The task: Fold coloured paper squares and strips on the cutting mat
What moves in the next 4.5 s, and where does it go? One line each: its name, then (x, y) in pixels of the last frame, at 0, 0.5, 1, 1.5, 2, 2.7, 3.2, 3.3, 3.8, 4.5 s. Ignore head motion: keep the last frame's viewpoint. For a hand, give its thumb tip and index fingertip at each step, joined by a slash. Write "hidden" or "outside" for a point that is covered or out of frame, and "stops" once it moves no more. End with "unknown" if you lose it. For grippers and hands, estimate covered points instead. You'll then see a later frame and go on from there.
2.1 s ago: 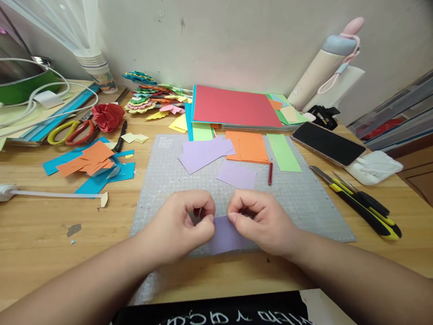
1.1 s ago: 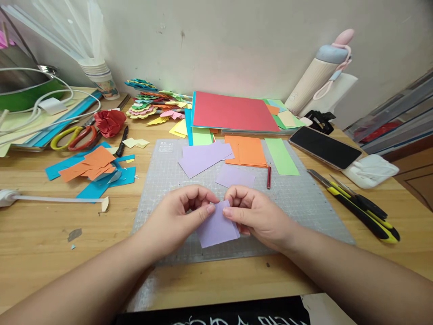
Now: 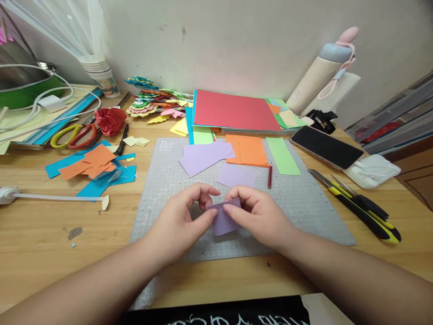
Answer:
small purple paper square: (225, 218) (230, 239) (234, 242) (233, 219) (234, 221) (237, 224) (233, 212) (231, 209) (234, 212) (238, 216)
left hand: (216, 210)/(219, 202) (221, 213)/(214, 224) (225, 216)/(216, 232) (218, 200)/(209, 220) (220, 206)/(213, 222) (223, 209)/(219, 226) (220, 203)/(215, 217) (217, 200)/(212, 214) (220, 205)/(216, 221) (224, 207)/(218, 227)
right hand: (224, 209)/(229, 212) (219, 221)/(227, 226) (223, 223)/(232, 231) (226, 205)/(234, 212) (222, 210)/(224, 209) (221, 212)/(230, 216) (224, 206)/(221, 201) (225, 202)/(219, 201) (223, 208)/(215, 213) (224, 213)/(221, 216)

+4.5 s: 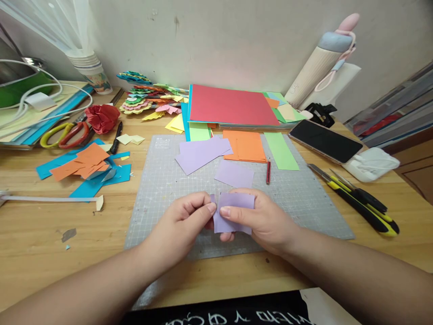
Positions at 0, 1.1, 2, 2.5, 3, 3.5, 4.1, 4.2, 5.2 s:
small purple paper square: (235, 214) (236, 197) (238, 185) (242, 164) (267, 142) (261, 142) (250, 150) stops
thin purple paper sliver: (212, 202) (214, 196) (208, 192) (206, 201) (206, 197) (207, 196) (207, 199) (216, 211) (209, 216)
left hand: (221, 205)/(214, 226) (221, 203)/(217, 220) (214, 200)/(213, 218) (200, 208)/(189, 222) (201, 206)/(190, 219) (201, 205)/(191, 219) (203, 208)/(193, 221) (210, 216)/(201, 229) (200, 160)/(187, 146)
right hand: (220, 211)/(218, 214) (218, 206)/(216, 212) (224, 198)/(223, 211) (240, 167)/(240, 168) (276, 138)/(279, 141) (267, 133)/(271, 140) (230, 172)/(239, 158) (227, 186)/(235, 167) (231, 174)/(242, 180)

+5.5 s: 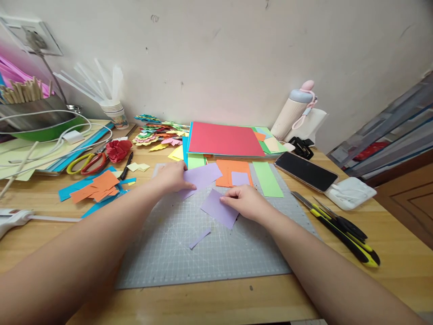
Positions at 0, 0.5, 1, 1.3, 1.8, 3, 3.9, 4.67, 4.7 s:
purple paper rectangle: (220, 209) (209, 195) (226, 205) (226, 204) (204, 179) (201, 174) stops
long purple paper strips: (200, 178) (210, 176) (220, 187) (219, 187) (202, 167) (199, 166) stops
light green paper strip: (196, 162) (196, 162) (197, 167) (198, 163) (186, 155) (147, 246) (139, 238) (138, 242) (137, 242)
short red pencil: (255, 195) (255, 195) (255, 195) (255, 195) hidden (252, 198) (150, 264) (151, 269) (151, 269)
left hand: (197, 187)/(187, 174) (202, 188)/(205, 199) (199, 174)/(196, 166) (199, 169)/(194, 173) (175, 159)/(179, 157) (130, 295)/(145, 275) (133, 287)/(143, 273) (123, 303)/(134, 278) (123, 303)/(134, 278)
right hand: (222, 199)/(229, 207) (215, 193)/(216, 199) (226, 198)/(226, 201) (229, 198)/(227, 200) (207, 175)/(206, 177) (251, 201)/(252, 200) (149, 281)/(137, 272) (152, 280)/(145, 276) (151, 280)/(144, 276)

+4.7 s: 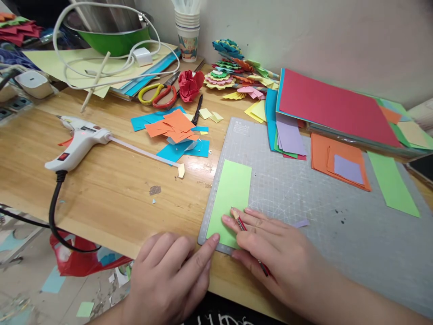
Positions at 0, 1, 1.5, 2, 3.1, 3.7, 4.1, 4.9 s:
short red pencil: (250, 238) (249, 237) (250, 237) (256, 232) (261, 233) (259, 230) (258, 228) (236, 193)
left hand: (203, 254)/(218, 236) (201, 254)/(213, 238) (201, 254)/(213, 237) (200, 250)/(214, 236) (208, 247)/(213, 244) (207, 247)/(213, 244) (220, 257)/(216, 250) (223, 249)/(229, 225)
right hand: (240, 247)/(229, 238) (239, 246)/(228, 236) (238, 246)/(230, 238) (253, 249)/(228, 229) (252, 238)/(234, 239) (249, 234)/(232, 233) (249, 236)/(234, 234) (226, 197)/(225, 198)

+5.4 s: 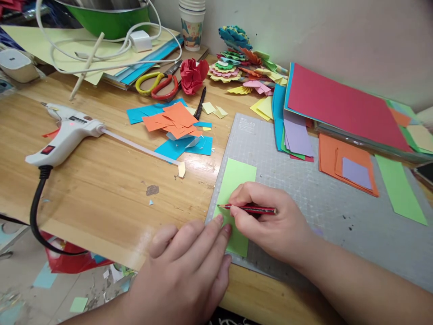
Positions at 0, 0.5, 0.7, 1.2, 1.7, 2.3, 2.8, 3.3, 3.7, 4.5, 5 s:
short red pencil: (249, 209) (251, 207) (248, 209) (255, 196) (298, 265) (287, 279) (290, 277) (287, 279) (289, 279) stops
left hand: (225, 256)/(232, 232) (226, 255)/(234, 232) (225, 255)/(233, 232) (226, 255)/(235, 233) (232, 251)/(235, 239) (239, 232)/(225, 236) stops
right hand: (235, 211)/(238, 222) (235, 208)/(241, 219) (235, 211)/(241, 222) (238, 195)/(246, 201) (275, 260)/(276, 264) (266, 270)/(278, 282) (268, 269)/(276, 281) (268, 270)/(276, 286) (266, 270)/(278, 286) (268, 270)/(280, 279) (269, 269)/(284, 284)

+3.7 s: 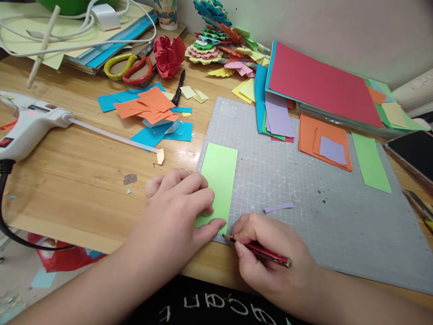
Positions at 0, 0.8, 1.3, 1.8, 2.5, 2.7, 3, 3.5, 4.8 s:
short red pencil: (260, 250) (264, 251) (263, 249) (262, 253) (271, 224) (253, 233) (276, 225) (252, 246) (254, 239)
right hand: (242, 245)/(250, 256) (243, 245)/(251, 251) (244, 243)/(254, 254) (244, 244)/(258, 257) (257, 225)/(249, 228) (250, 232)/(239, 234) (257, 230)/(249, 227) (238, 244)/(233, 249) (239, 243)/(232, 244)

